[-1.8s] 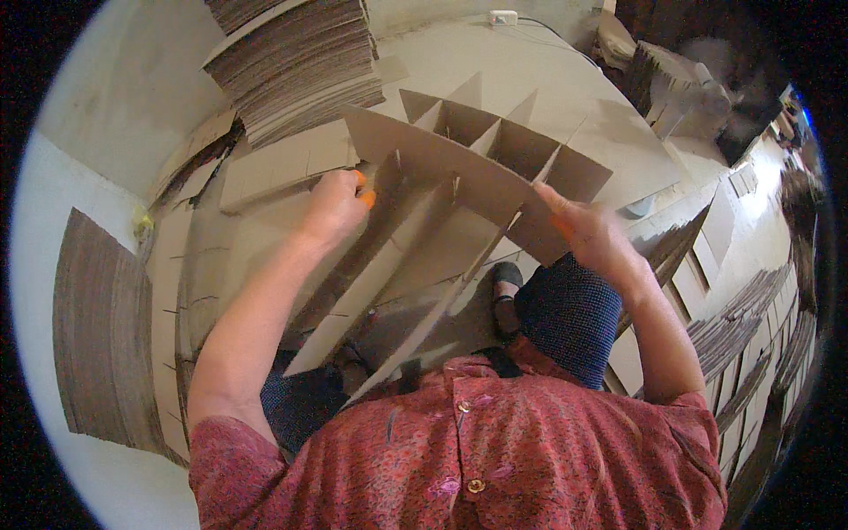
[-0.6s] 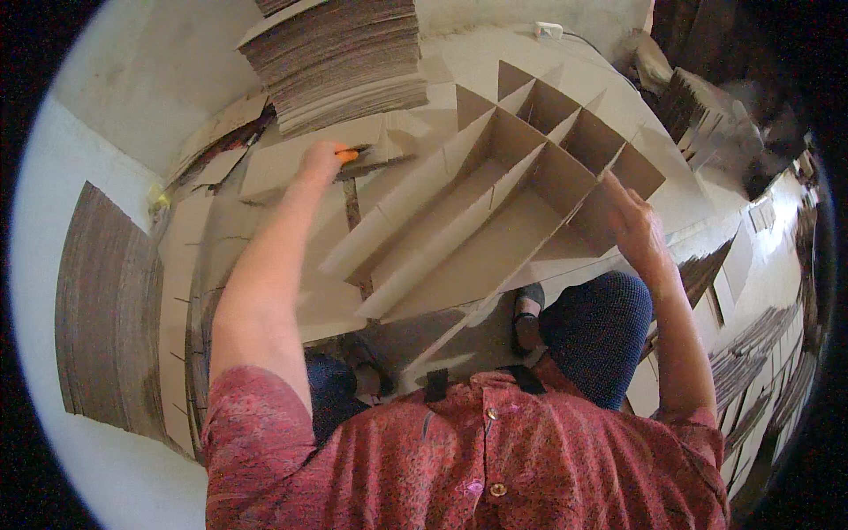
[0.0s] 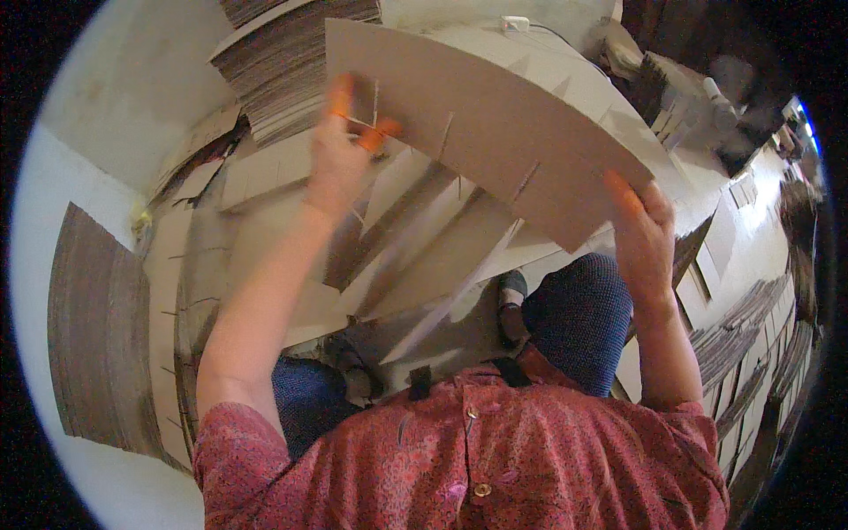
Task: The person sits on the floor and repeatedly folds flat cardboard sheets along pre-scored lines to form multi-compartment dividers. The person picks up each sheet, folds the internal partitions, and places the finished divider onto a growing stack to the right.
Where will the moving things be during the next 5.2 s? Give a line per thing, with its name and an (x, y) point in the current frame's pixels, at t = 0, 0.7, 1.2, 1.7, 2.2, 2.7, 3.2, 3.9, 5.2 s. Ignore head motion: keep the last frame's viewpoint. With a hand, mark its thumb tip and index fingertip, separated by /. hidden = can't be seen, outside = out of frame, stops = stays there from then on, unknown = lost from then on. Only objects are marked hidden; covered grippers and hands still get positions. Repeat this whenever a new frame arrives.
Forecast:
cardboard grid divider: (444, 219) (444, 219) (506, 173) (503, 180) (493, 169) (487, 162) (487, 162) (497, 166) (485, 186)
short slotted cardboard strip: (484, 126) (472, 179) (467, 183) (478, 187) (486, 169) (487, 162) hidden hidden hidden
short slotted cardboard strip: (272, 175) (272, 175) (272, 175) (272, 175) (272, 175) (280, 154) (455, 142) (427, 182) (424, 225)
left hand: (396, 129)/(380, 101) (373, 137)/(362, 128) (435, 220)/(428, 206) (380, 186)/(373, 180) (338, 174)/(320, 150) (289, 148)/(293, 142) (391, 283)/(386, 248) (332, 257)/(332, 240) (382, 264)/(375, 255)
right hand: (608, 181)/(598, 165) (564, 255)/(566, 231) (572, 260)/(546, 210) (579, 261)/(552, 210) (576, 232)/(554, 189) (566, 208)/(567, 164) (579, 216)/(572, 193) (545, 266)/(541, 256) (538, 289)/(509, 241)

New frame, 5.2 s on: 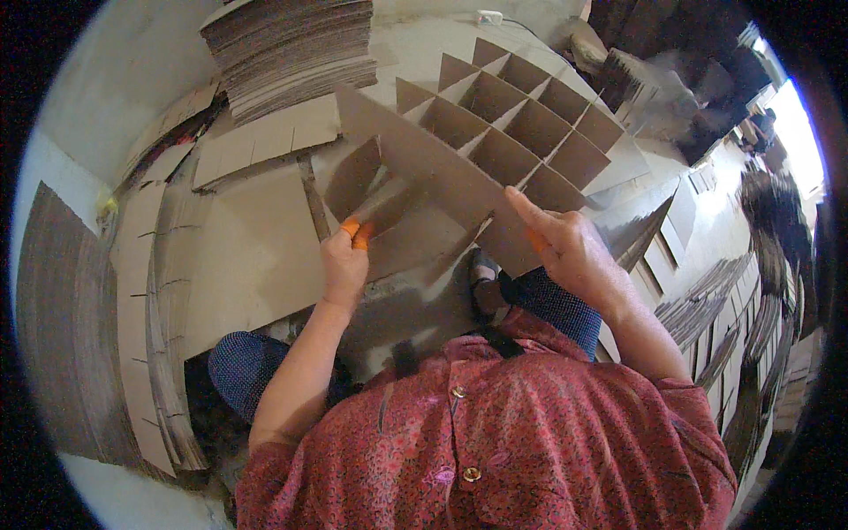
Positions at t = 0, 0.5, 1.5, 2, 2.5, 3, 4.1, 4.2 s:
cardboard grid divider: (484, 146) (491, 148) (768, 232) (675, 276) (647, 256) stops
short slotted cardboard strip: (437, 172) (436, 192) hidden hidden hidden hidden hidden hidden
cardboard grid divider: hidden hidden hidden hidden (268, 146) (270, 142) (350, 189) (347, 188)
left hand: (374, 230)/(364, 223) (333, 210)/(305, 188) (421, 285)/(429, 275) (388, 264)/(397, 258) (310, 159)/(299, 130) (297, 135)/(302, 123) (262, 283)/(256, 278) (265, 283)/(257, 277)
right hand: (533, 239)/(506, 194) (519, 250)/(501, 204) (694, 249)/(725, 211) (628, 292)/(641, 283) (622, 284)/(637, 273) (531, 219)/(538, 193) (449, 242)/(438, 240) (449, 244)/(439, 243)

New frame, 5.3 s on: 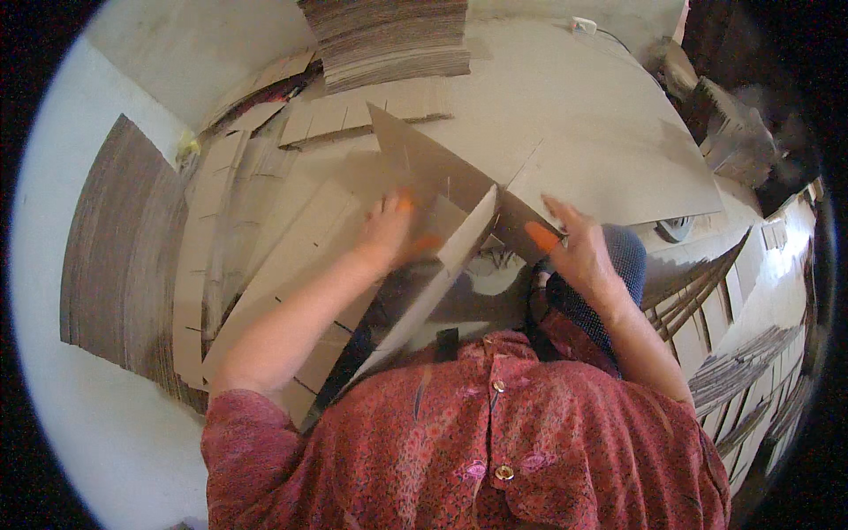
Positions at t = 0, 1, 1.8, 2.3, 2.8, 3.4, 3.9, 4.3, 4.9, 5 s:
cardboard grid divider: (464, 199) (445, 221) (436, 217) (437, 221) (481, 194) (504, 150) (489, 198) (480, 191) (477, 202) (480, 201)
long slotted cardboard strip: (431, 278) (453, 295) (451, 302) (454, 299) (484, 265) (505, 219) hidden hidden hidden hidden
long slotted cardboard strip: (298, 265) (419, 276) (394, 285) (414, 267) (461, 225) (477, 170) hidden hidden hidden hidden
long slotted cardboard strip: hidden (305, 251) (291, 272) (352, 266) (422, 203) (455, 154) hidden hidden hidden hidden
short slotted cardboard strip: (358, 113) (358, 113) (358, 113) (358, 113) (358, 113) (361, 97) (529, 61) (550, 94) (558, 102) (555, 104)
left hand: (424, 226)/(407, 197) (439, 219)/(445, 214) (323, 197)/(313, 208) (394, 181)/(383, 192) (401, 146)/(381, 119) (390, 115)/(390, 112) (495, 165)/(487, 123) (416, 188)/(410, 182) (395, 195)/(393, 186) (394, 196)/(392, 187)
right hand: (540, 223)/(547, 205) (506, 214)/(470, 174) (508, 208)/(471, 163) (511, 204)/(479, 160) (559, 134)/(536, 106) (548, 104)/(559, 73) (602, 113)/(593, 105) (628, 178)/(622, 168) (633, 175)/(628, 165) (632, 172)/(627, 163)

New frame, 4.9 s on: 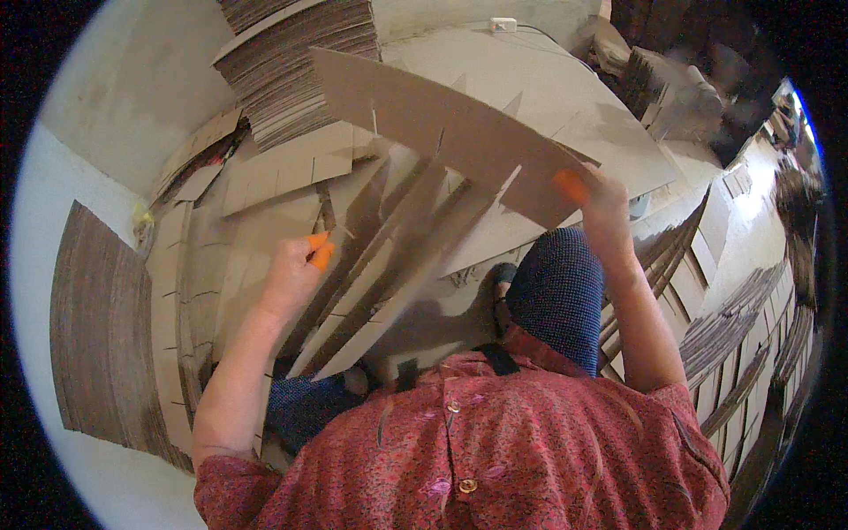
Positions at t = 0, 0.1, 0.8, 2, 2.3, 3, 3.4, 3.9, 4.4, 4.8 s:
cardboard grid divider: (411, 238) (413, 237) (438, 218) (455, 218) (449, 215) (437, 206) (438, 194) (438, 194) (438, 194) (459, 197)
short slotted cardboard strip: (457, 132) (456, 135) (461, 173) (467, 183) (452, 176) (454, 155) (451, 146) hidden hidden hidden
short slotted cardboard strip: (288, 168) (288, 168) (288, 168) (288, 168) (288, 168) (288, 168) (299, 147) (424, 153) (434, 172) (445, 191)
left hand: (330, 249)/(328, 239) (329, 250)/(327, 240) (326, 245)/(319, 232) (388, 189)/(366, 175) (372, 204)/(355, 200) (337, 176)/(326, 158) (323, 143)/(329, 125) (310, 136)/(303, 129) (322, 149)/(324, 145) (362, 204)/(352, 189)
right hand: (562, 180)/(555, 171) (561, 177)/(554, 169) (545, 211)/(541, 203) (549, 222)/(562, 159) (497, 198)/(474, 158) (506, 159)/(475, 138) (459, 129)/(464, 122) (551, 182)/(542, 165) (562, 219)/(555, 208) (542, 236)/(536, 230)

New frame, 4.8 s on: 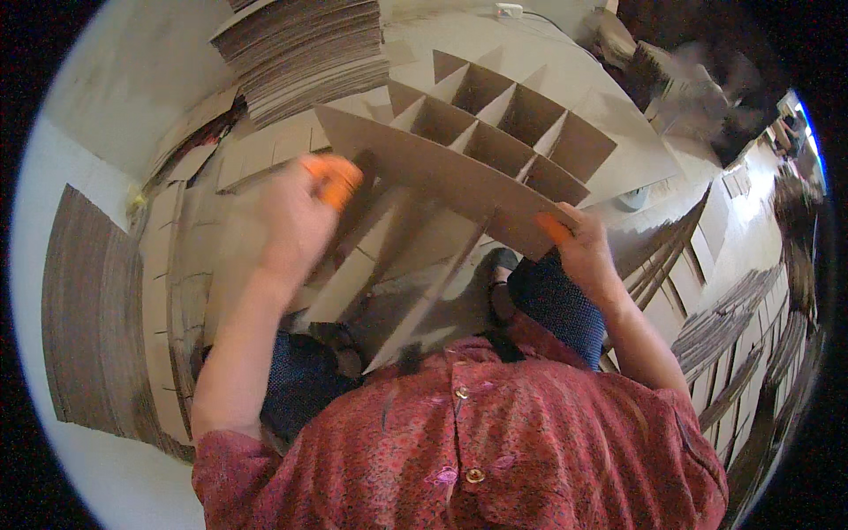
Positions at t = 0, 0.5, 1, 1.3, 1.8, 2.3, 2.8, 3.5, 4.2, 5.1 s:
cardboard grid divider: (457, 179) (455, 170) (455, 163) (449, 170) (456, 163) (459, 166) (453, 172) (449, 139) (402, 172) (402, 172)
short slotted cardboard strip: (444, 172) (436, 171) (442, 168) (427, 161) (432, 158) (435, 162) (430, 173) (450, 124) hidden hidden
short slotted cardboard strip: (265, 152) (265, 152) (265, 152) (265, 152) (265, 152) (265, 152) (265, 152) (275, 143) (336, 100) (327, 133)
left hand: (357, 184)/(347, 169) (434, 256)/(430, 246) (434, 256)/(425, 235) (358, 229)/(341, 209) (382, 237)/(377, 227) (382, 222)/(369, 207) (395, 172)/(398, 158) (310, 143)/(312, 137) (368, 251)/(358, 219) (341, 247)/(338, 230)
right hand: (542, 221)/(537, 214) (541, 213)/(535, 203) (546, 215)/(547, 190) (496, 169)/(479, 112) (498, 173)/(476, 133) (476, 168)/(454, 133) (482, 180)/(445, 150) (475, 124)/(455, 94) (547, 152)/(539, 135) (547, 202)/(547, 188)

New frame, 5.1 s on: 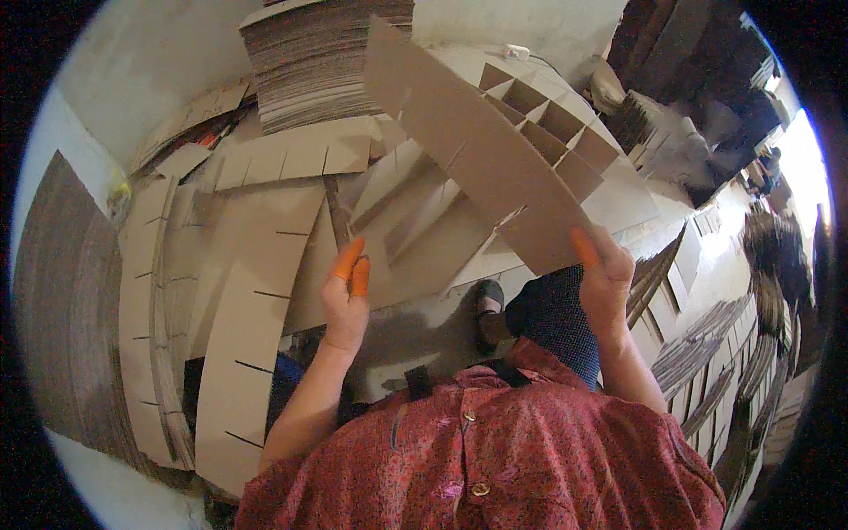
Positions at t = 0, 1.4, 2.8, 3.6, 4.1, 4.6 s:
cardboard grid divider: (490, 166) (496, 183) (665, 292) (656, 300) stops
short slotted cardboard strip: (477, 146) (479, 236) hidden hidden hidden hidden
short slotted cardboard strip: (292, 156) (292, 156) (292, 156) (339, 173) (432, 232) (385, 179)
long slotted cardboard strip: (254, 318) (254, 318) (254, 318) (254, 318) (247, 285) (267, 282)
left hand: (365, 263)/(361, 245) (391, 258)/(374, 229) (421, 329)/(423, 313) (373, 195)/(388, 173) (275, 286)/(263, 279) (303, 260)/(292, 251)
right hand: (574, 237)/(574, 225) (559, 171)/(583, 157) (630, 321)/(642, 316) (555, 277)/(559, 253) (499, 276)/(486, 273) (483, 265)/(475, 258)

